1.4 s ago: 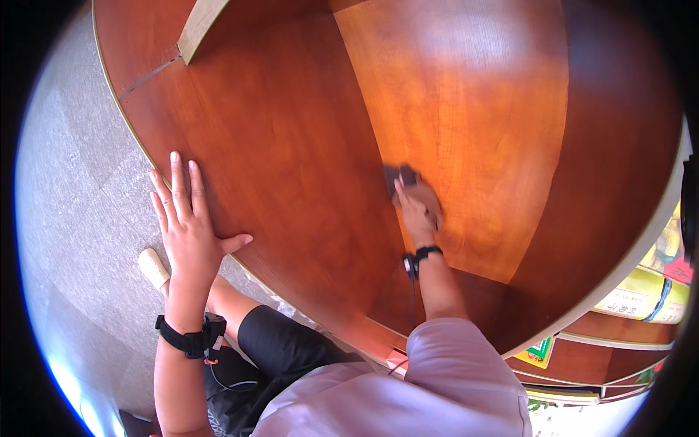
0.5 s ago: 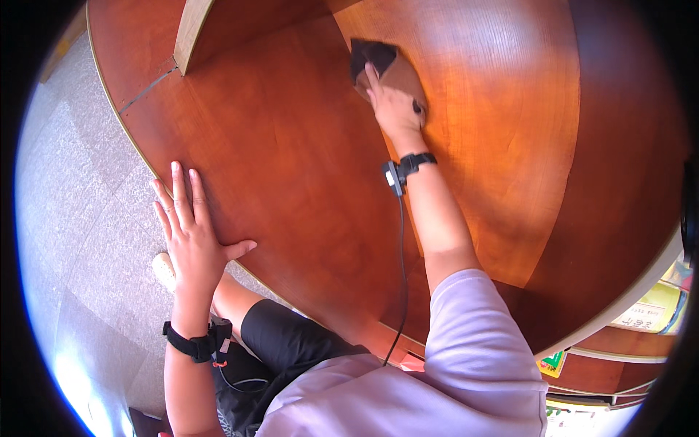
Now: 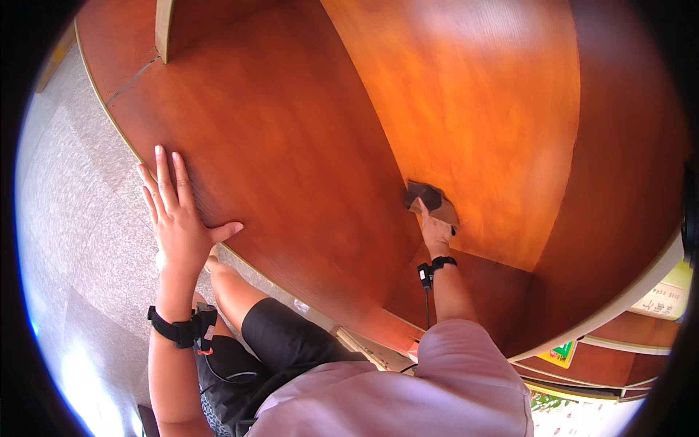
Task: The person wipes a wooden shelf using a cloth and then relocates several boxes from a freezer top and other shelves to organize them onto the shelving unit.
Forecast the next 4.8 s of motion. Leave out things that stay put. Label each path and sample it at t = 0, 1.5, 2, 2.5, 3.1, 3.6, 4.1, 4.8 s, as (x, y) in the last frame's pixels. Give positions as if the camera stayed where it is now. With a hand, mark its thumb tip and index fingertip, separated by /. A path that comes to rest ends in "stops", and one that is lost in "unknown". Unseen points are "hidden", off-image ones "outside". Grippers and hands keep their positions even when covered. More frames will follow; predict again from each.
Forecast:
brown cleaning cloth: (431, 205) hidden hidden outside (76, 103) hidden hidden hidden
left hand: (230, 225)/(174, 153) (200, 268)/(119, 183) unknown

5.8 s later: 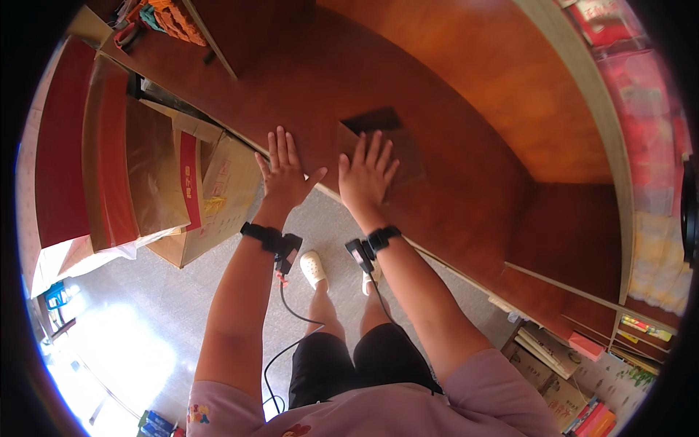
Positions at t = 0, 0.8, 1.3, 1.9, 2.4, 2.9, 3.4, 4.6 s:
brown cleaning cloth: (380, 147) (470, 195) (523, 183) (405, 117) (382, 119) (389, 131) (358, 120) (292, 29)
left hand: (325, 169)/(286, 134) (328, 158)/(298, 122) (334, 160)/(306, 125) (340, 140)/(322, 117) (292, 66)/(284, 5) (202, 139)/(174, 79) (107, 166)/(70, 89) unknown
right hand: (349, 158)/(371, 137) (453, 202)/(469, 188) (518, 174)/(530, 175) (381, 132)/(396, 106) (366, 138)/(378, 111) (376, 151)/(390, 126) (343, 140)/(357, 113) (280, 44)/(289, 22)

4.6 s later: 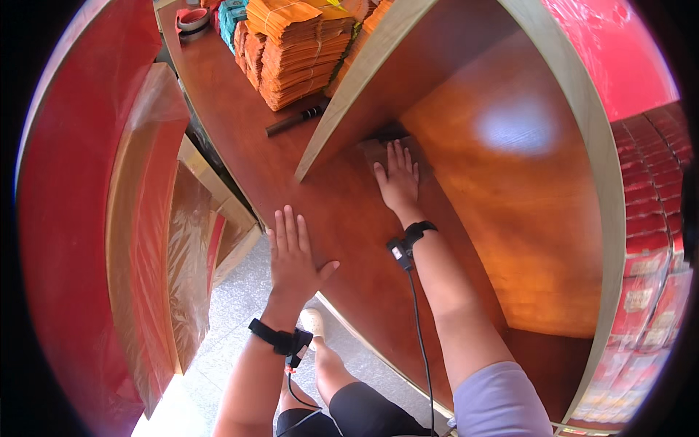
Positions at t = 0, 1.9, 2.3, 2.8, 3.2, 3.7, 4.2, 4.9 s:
brown cleaning cloth: (393, 155) (311, 212) (364, 44) (401, 182) (389, 109) (427, 108) (360, 129) (562, 212)
right hand: (377, 165)/(392, 145) (325, 199)/(318, 183) (337, 92)/(334, 48) (441, 168)/(418, 163) (352, 134)/(408, 92) (440, 103)/(437, 95) (342, 136)/(363, 116) (543, 218)/(558, 204)

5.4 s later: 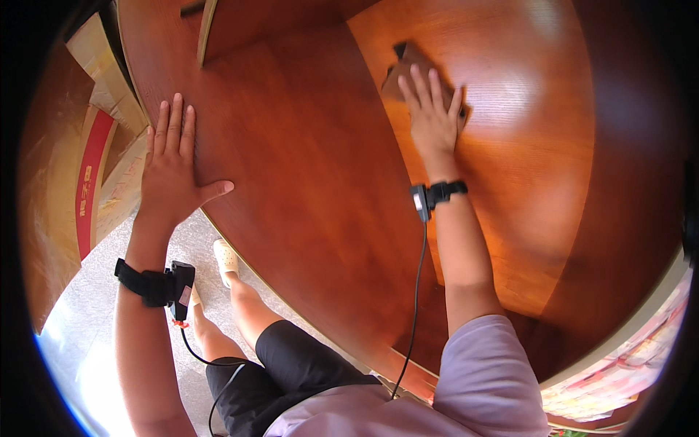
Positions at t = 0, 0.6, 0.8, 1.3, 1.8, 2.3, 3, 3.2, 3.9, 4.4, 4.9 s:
brown cleaning cloth: (421, 85) (526, 189) (460, 131) (525, 274) (460, 268) (446, 233) (486, 311) (425, 327) (444, 357) (405, 323) (451, 288)
left hand: (219, 183)/(187, 107) (207, 182)/(176, 116) (208, 180)/(178, 111) (203, 176)/(176, 117) (297, 283)/(291, 232) (304, 286)/(299, 233) (302, 288)/(303, 240) unknown
right hand: (425, 113)/(402, 80) (503, 188)/(523, 175) (460, 165)/(447, 132) (506, 272)/(523, 267) (471, 262)/(470, 256) (442, 243)/(438, 226) (482, 320)/(488, 313) (425, 336)/(425, 329) (438, 363)/(445, 355) (397, 323)/(410, 321) (424, 280)/(432, 280)

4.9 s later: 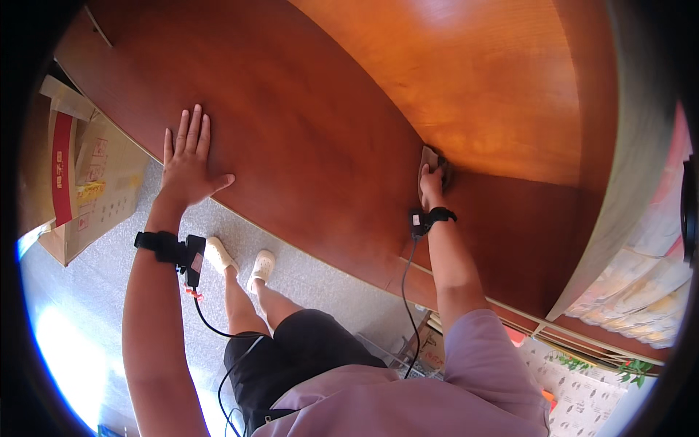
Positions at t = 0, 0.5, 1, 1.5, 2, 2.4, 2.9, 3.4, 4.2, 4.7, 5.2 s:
brown cleaning cloth: (435, 168) (243, 154) (355, 231) (209, 243) (152, 174) (83, 116) (72, 70) (71, 53) (121, 145) (80, 284) hidden
left hand: (198, 186)/(176, 124) (197, 194)/(174, 131) (193, 201)/(165, 140) (145, 194)/(139, 165) (146, 260)/(149, 250) (93, 248)/(97, 239) (105, 249)/(112, 242) (109, 259)/(114, 252) (97, 267)/(103, 256) (49, 289)/(53, 234) unknown
right hand: (396, 164)/(410, 164) (237, 195)/(237, 160) (332, 239)/(358, 216) (206, 280)/(205, 240) (160, 212)/(144, 184) (90, 138)/(78, 119) (62, 104)/(63, 78) unknown

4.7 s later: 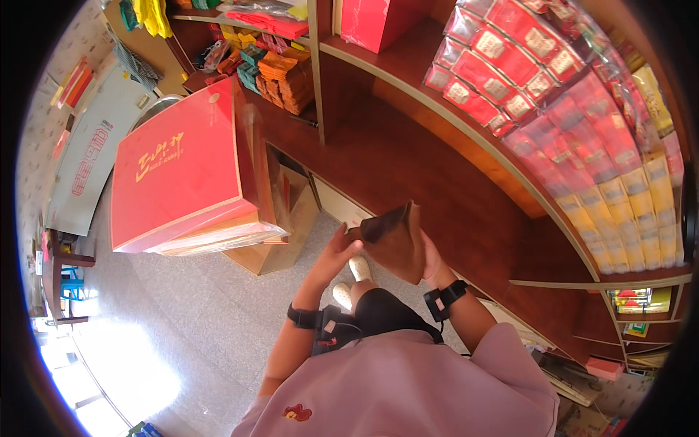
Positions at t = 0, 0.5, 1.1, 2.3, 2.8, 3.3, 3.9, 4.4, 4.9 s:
brown cleaning cloth: (393, 240) (358, 278) (291, 373) (96, 312) (72, 238) (62, 196) (53, 171) stops
left hand: (360, 245)/(348, 225) (313, 282)/(311, 261) (271, 393)/(271, 382) (88, 316)/(90, 309) (69, 241)/(69, 237) (65, 204)/(62, 196) (52, 175)/(54, 173) (52, 178)/(54, 177) (54, 149)/(54, 154)
right hand: (418, 222)/(393, 225) (405, 240)/(385, 231) (313, 344)/(293, 311) (98, 294)/(101, 293) (74, 226)/(74, 218) (64, 191)/(64, 186) (64, 150)/(65, 145) (81, 89)/(84, 88) (77, 69)/(84, 68)

